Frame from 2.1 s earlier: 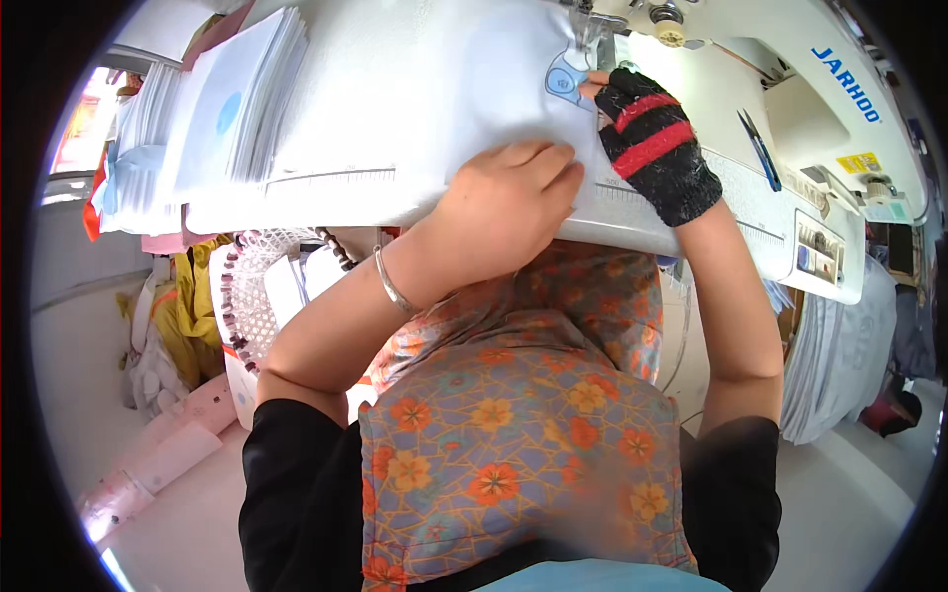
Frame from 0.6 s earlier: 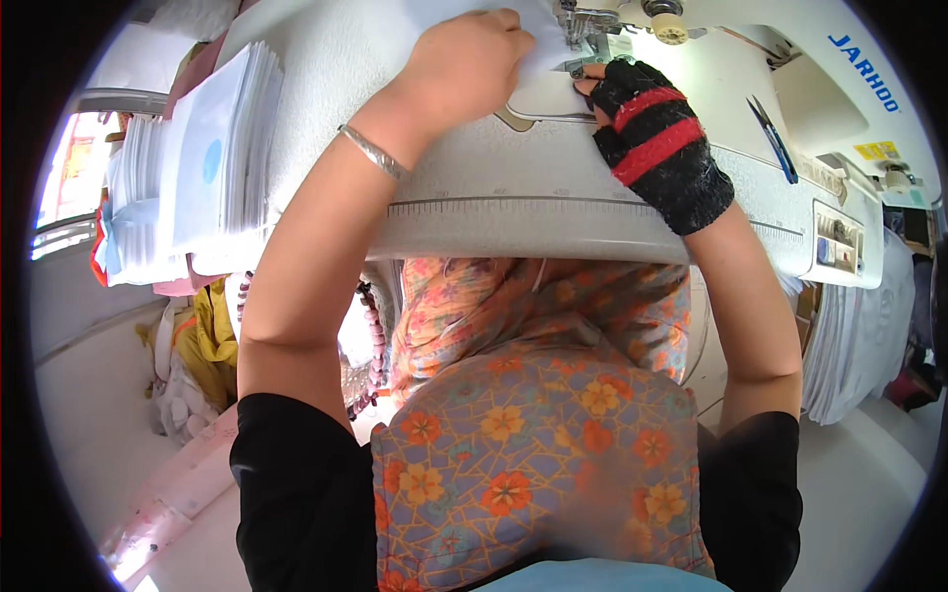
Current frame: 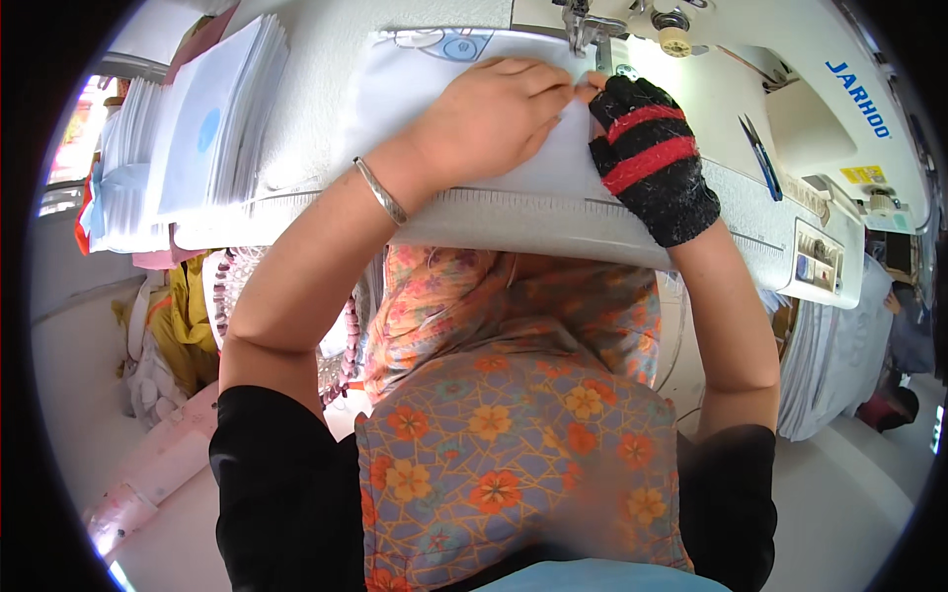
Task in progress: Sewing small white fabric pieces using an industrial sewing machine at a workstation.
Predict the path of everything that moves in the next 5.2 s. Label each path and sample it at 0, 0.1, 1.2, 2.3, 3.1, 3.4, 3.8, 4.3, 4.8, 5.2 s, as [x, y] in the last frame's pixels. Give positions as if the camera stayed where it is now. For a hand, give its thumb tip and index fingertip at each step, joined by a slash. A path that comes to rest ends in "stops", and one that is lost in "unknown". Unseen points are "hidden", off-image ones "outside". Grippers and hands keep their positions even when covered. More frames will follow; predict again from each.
white fabric piece with blue cartoon print: [474, 111] [470, 103] [460, 26] [527, 157] [531, 139] [529, 124] [518, 47] [501, 19] [463, 32] [468, 39]
left hand: [549, 115]/[569, 91] [544, 109]/[567, 93] [533, 66]/[560, 50] [562, 154]/[568, 84] [556, 145]/[569, 89] [550, 125]/[561, 81] [546, 97]/[566, 71] [537, 82]/[558, 60] [548, 101]/[557, 70] [549, 115]/[562, 85]
right hand: [607, 126]/[582, 92] [606, 122]/[581, 86] [600, 114]/[582, 78] [604, 116]/[576, 79] [601, 128]/[581, 91] [602, 133]/[580, 97] [597, 125]/[581, 90] [586, 126]/[575, 83] [592, 118]/[577, 78] [596, 118]/[579, 84]

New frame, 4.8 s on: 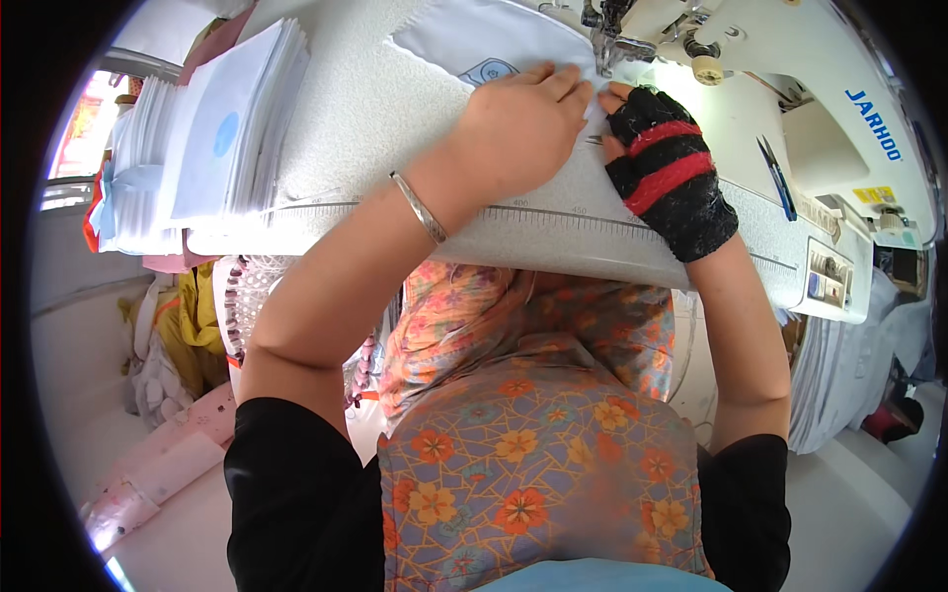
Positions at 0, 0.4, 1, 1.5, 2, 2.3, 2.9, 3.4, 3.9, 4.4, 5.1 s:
white fabric piece with blue cartoon print: [492, 47] [497, 54] [497, 15] [495, 20] [392, 242] [326, 309] [335, 319] stops
white fabric piece with blue dot: [222, 123] [222, 123] [222, 123] [222, 123] [222, 123] [226, 119] [234, 113] [237, 103] [230, 102] [292, 30] [500, 179]
plain white fabric sheet: hidden hidden hidden hidden hidden hidden hidden hidden hidden [202, 125] [367, 140]
left hand: [572, 119]/[582, 88] [573, 134]/[587, 104] [559, 87]/[578, 66] [489, 63]/[502, 39] [381, 290]/[392, 250] [333, 336]/[326, 313] [240, 145]/[216, 135] [240, 124]/[235, 126] [235, 132]/[231, 110] [305, 93]/[330, 50] [566, 150]/[577, 118]
right hand: [615, 137]/[602, 97] [619, 137]/[603, 104] [623, 131]/[607, 100] [631, 123]/[615, 107] [636, 113]/[623, 101] [652, 99]/[634, 87] [647, 113]/[628, 99] [636, 118]/[620, 108] [632, 117]/[617, 105] [630, 122]/[619, 113] [616, 203]/[594, 174]

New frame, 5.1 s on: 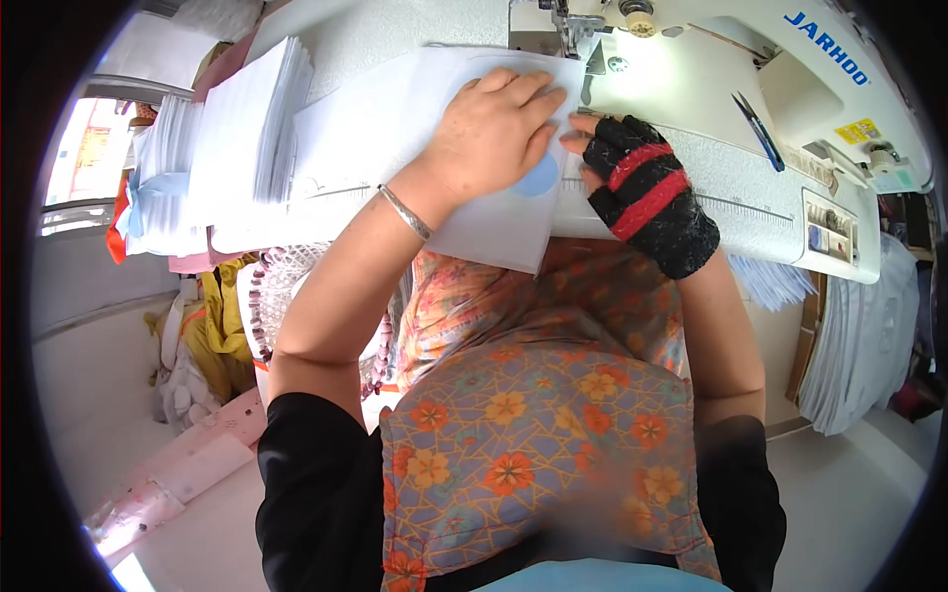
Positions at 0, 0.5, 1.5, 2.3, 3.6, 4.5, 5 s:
white fabric piece with blue dot: [489, 160] [507, 151] [493, 135] [493, 135] [507, 133] [490, 41] [487, 29]
plain white fabric sheet: [355, 133] [355, 133] [334, 70] [205, 114] hidden hidden hidden
left hand: [544, 126]/[550, 96] [573, 111]/[576, 73] [311, 52]/[305, 44] [183, 129]/[187, 124] [559, 164]/[570, 130] [535, 88]/[560, 72] [535, 78]/[560, 61]
right hand: [598, 170]/[571, 144] [600, 100]/[584, 72] [611, 120]/[588, 101] [610, 119]/[588, 99] [602, 116]/[578, 98] [598, 119]/[575, 84] [594, 120]/[574, 88]

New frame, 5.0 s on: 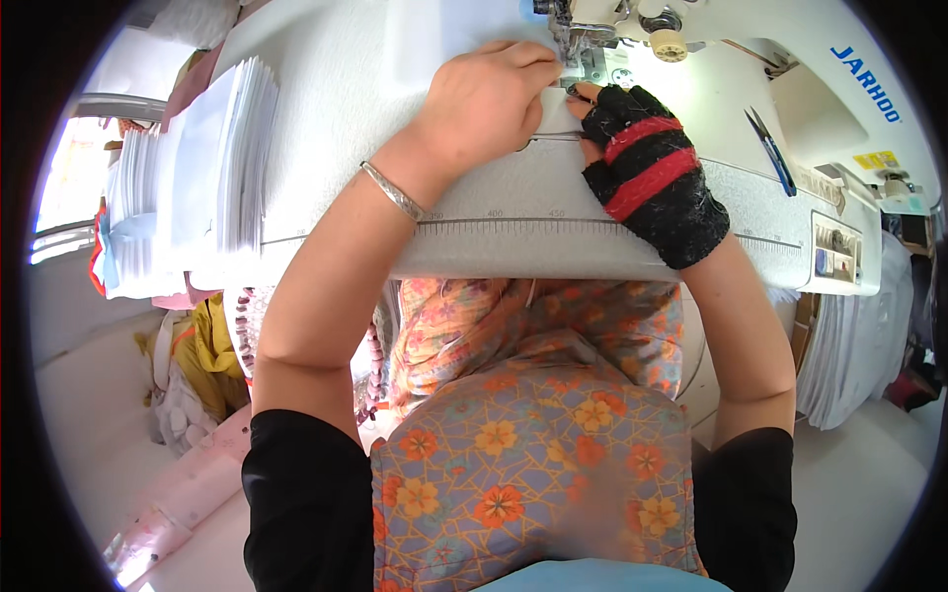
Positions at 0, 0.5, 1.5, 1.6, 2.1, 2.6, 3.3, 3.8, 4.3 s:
white fabric piece with blue dot: [471, 33] [446, 41] [471, 146] [468, 138] [475, 127] [464, 140] [473, 136] [464, 135] [460, 117]
left hand: [528, 91]/[556, 71] [520, 85]/[536, 69] [576, 140]/[569, 86] [569, 146]/[564, 101] [321, 74]/[318, 65] outside outside [525, 85]/[534, 57] [538, 124]/[560, 103]
right hand: [595, 139]/[573, 104] [600, 131]/[579, 98] [597, 129]/[572, 87] [610, 126]/[579, 93] [609, 119]/[578, 92] [600, 133]/[572, 104] stops

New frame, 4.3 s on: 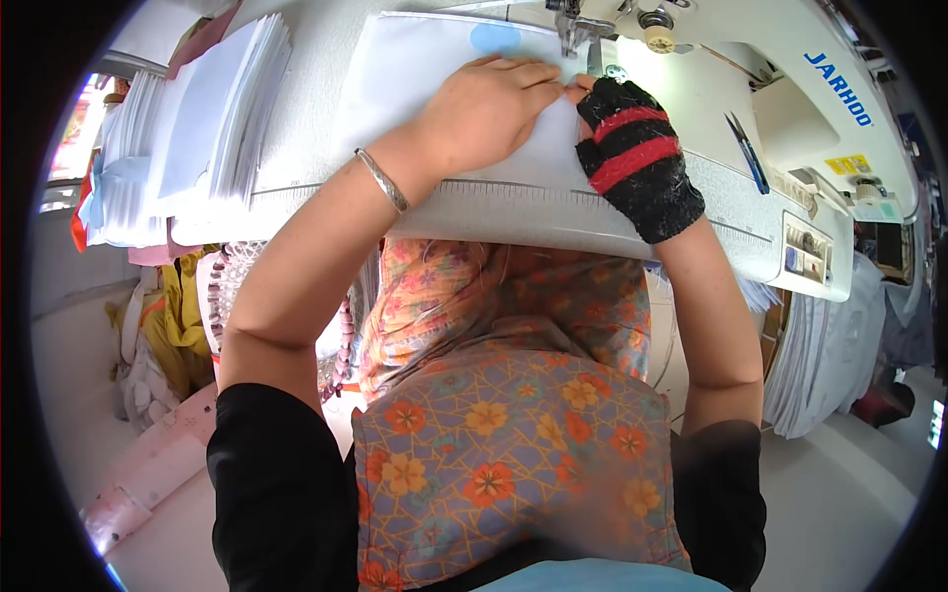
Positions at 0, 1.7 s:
white fabric piece with blue dot: [459, 96] [475, 124]
left hand: [533, 106]/[556, 90] [520, 105]/[540, 70]
right hand: [591, 127]/[570, 94] [584, 108]/[577, 88]

